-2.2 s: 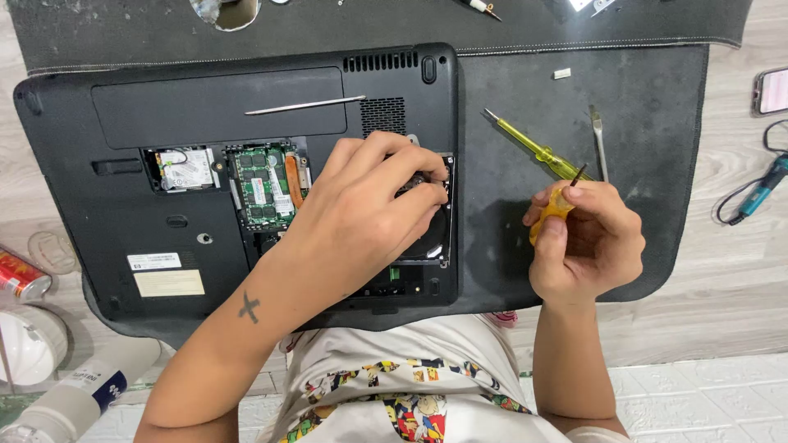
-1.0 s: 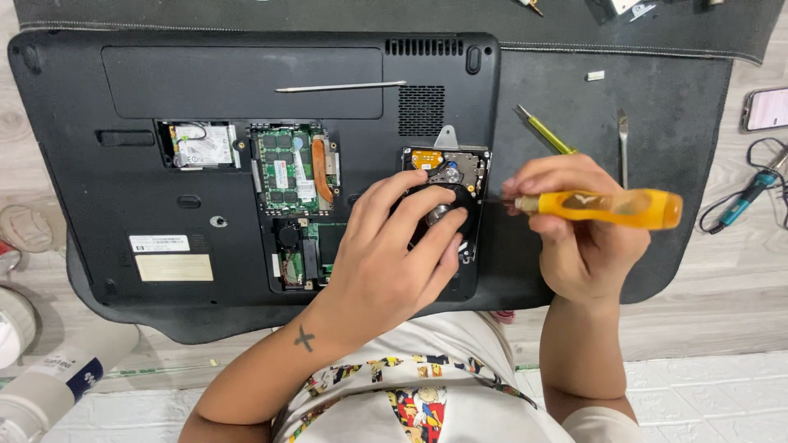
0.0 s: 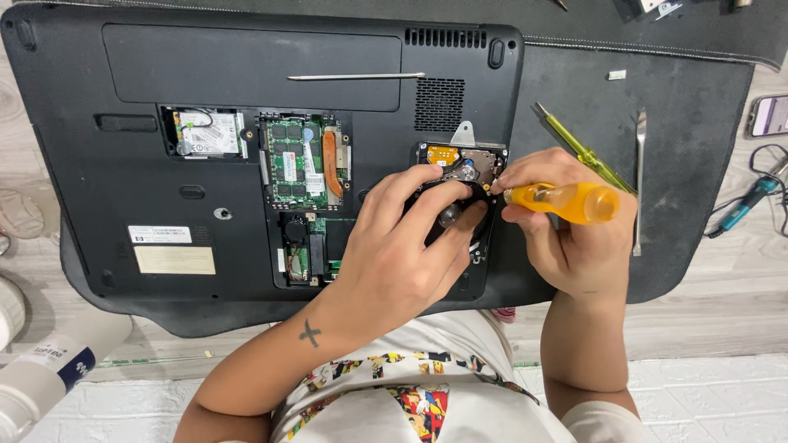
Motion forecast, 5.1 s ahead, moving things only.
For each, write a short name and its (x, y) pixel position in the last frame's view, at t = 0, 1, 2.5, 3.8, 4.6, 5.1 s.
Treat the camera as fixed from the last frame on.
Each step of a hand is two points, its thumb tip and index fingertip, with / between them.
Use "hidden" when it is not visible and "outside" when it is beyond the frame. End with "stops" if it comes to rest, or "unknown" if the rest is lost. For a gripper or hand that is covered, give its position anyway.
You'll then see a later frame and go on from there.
yellow-handled screwdriver: (557, 199) (525, 193) (548, 224) (536, 215) (560, 214) (566, 211)
open hard drive with black interior: (459, 202) (467, 182) (467, 200) stops
left hand: (465, 234)/(478, 205) (483, 203)/(491, 177) (496, 204)/(499, 182) stops
right hand: (512, 198)/(511, 185) (481, 199)/(537, 154) (511, 220)/(536, 211) (540, 217)/(541, 206) (528, 218)/(511, 214) (526, 206)/(511, 219)

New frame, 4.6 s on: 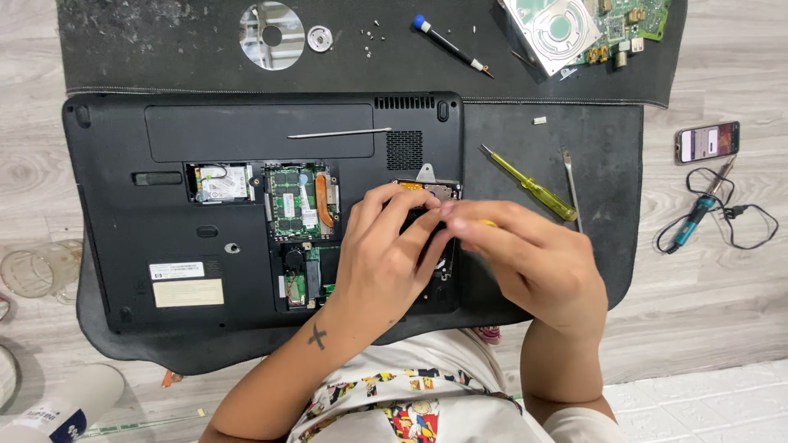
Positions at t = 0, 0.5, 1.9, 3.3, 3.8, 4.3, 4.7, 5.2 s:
yellow-handled screwdriver: (485, 225) (492, 224) (572, 213) (546, 202) (538, 201) stops
left hand: (451, 225)/(447, 212) (450, 226)/(447, 213) (429, 14)/(432, 18) (417, 179)/(416, 172) (418, 174)/(418, 171) (419, 183)/(422, 173) (410, 184)/(422, 174) (413, 189)/(424, 178)
right hand: (467, 232)/(449, 227) (466, 224)/(453, 233) (569, 223)/(632, 200) (548, 209)/(597, 184) (541, 209)/(588, 182) (535, 197)/(591, 180) (535, 196)/(580, 175) (529, 198)/(578, 178)

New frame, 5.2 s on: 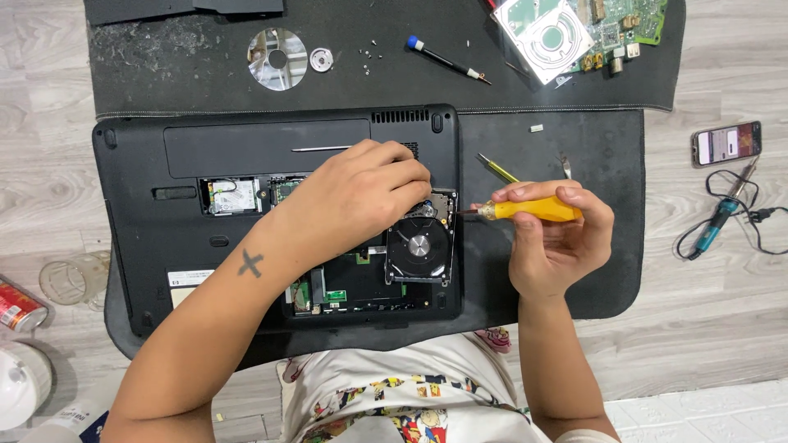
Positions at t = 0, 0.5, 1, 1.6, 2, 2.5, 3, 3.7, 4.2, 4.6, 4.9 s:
yellow-handled screwdriver: (523, 210) (490, 208) (464, 204) (459, 204) (443, 191) (444, 192) (444, 194) (443, 200) (442, 202) (440, 203) (456, 198)
right hand: (520, 209)/(563, 190) (478, 207)/(517, 196) (446, 202)/(475, 185) (441, 203)/(463, 186) (421, 206)/(431, 158) (450, 201)/(432, 161) (442, 193)/(438, 169) (410, 209)/(432, 181) (429, 201)/(438, 187) (436, 207)/(437, 192) (441, 200)/(465, 185)

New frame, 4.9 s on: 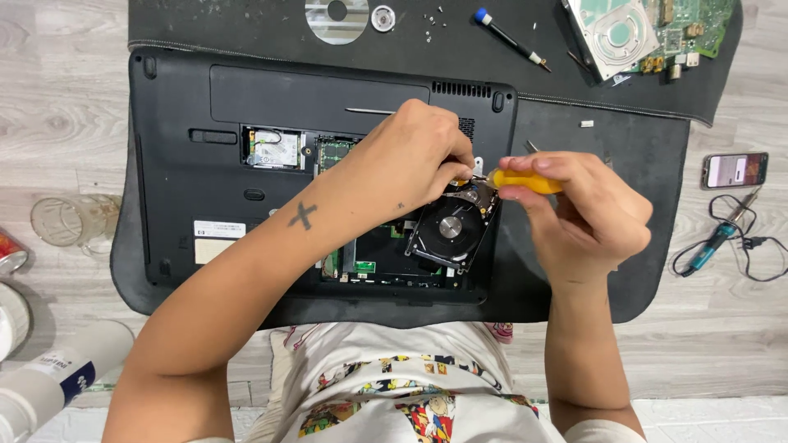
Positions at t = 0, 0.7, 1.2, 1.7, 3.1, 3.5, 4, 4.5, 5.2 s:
yellow-handled screwdriver: (518, 181) (517, 174) (503, 182) (491, 184) (505, 178) (482, 189) (483, 184) (484, 180) (501, 176)
open hard drive with black interior: (456, 218) (455, 219) (452, 217) (457, 219) (451, 219) (445, 220) stops
left hand: (455, 168)/(464, 168) (446, 170)/(459, 171) (451, 166)/(458, 163) (450, 173)/(460, 164) (452, 168)/(457, 164) (447, 169)/(453, 163) (441, 174)/(441, 172) (435, 175)/(437, 178) (451, 171)/(446, 172)
right hand: (498, 181)/(534, 167) (518, 178)/(519, 133) (491, 191)/(499, 157) (504, 201)/(481, 164) (489, 175)/(509, 160) (501, 204)/(500, 184) (518, 183)/(505, 183) (525, 184)/(515, 160) (520, 196)/(545, 194)

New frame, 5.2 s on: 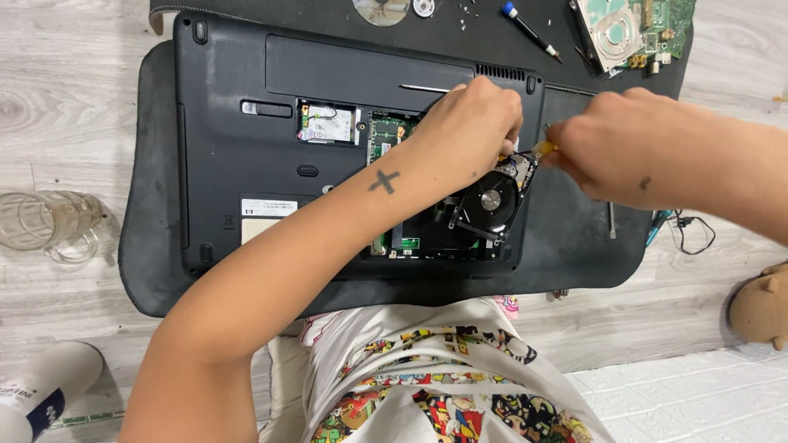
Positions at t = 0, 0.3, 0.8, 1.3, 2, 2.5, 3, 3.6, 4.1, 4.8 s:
yellow-handled screwdriver: (547, 148) (542, 152) (552, 151) hidden hidden (616, 202) (604, 186) (581, 218) (587, 188) (598, 178)
open hard drive with black interior: (496, 192) (495, 193) (496, 190) (498, 191) (499, 192) (510, 187) (551, 177) (531, 209) (539, 180) (556, 171)
left hand: (506, 143)/(503, 144) (505, 143)/(502, 145) (507, 141)/(503, 142) (505, 145)/(503, 143) (511, 144)/(505, 145) (530, 147)/(515, 141) (562, 131)/(548, 141) (528, 204)/(520, 177) (546, 206)/(536, 148) (561, 193)/(547, 149)
right hand: (568, 162)/(586, 161) (597, 132)/(575, 126) (572, 160)/(559, 165) (568, 145)/(572, 148) (553, 155)/(550, 156) (600, 201)/(604, 175) (600, 184)/(603, 157) (577, 216)/(578, 194) (582, 183)/(581, 164) (592, 170)/(596, 150)

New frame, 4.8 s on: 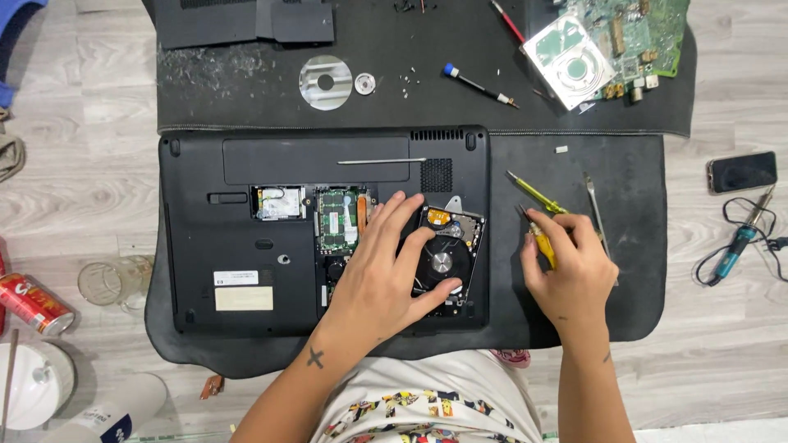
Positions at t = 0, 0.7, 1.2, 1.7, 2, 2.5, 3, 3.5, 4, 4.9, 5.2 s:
yellow-handled screwdriver: (542, 242) (544, 243) (544, 243) (544, 243) (544, 243) (544, 243) (544, 243) (544, 243) (536, 239) (519, 256) hidden
left hand: (456, 276)/(430, 231) (437, 232)/(437, 227) (437, 234)/(433, 234) (439, 247)/(433, 242) (440, 240)/(430, 235) (439, 247)/(430, 245) (435, 235)/(431, 227) (436, 237)/(433, 231) (434, 236)/(431, 230) (450, 257)/(442, 216) (449, 258)/(443, 217)
right hand: (535, 234)/(532, 213) (438, 301)/(482, 210) (438, 293)/(481, 207) (437, 291)/(476, 208) (437, 291)/(473, 209) (435, 290)/(471, 209) (440, 297)/(472, 212) (529, 248)/(548, 218) (525, 234)/(526, 210) (499, 254)/(493, 247) (504, 268)/(519, 274)

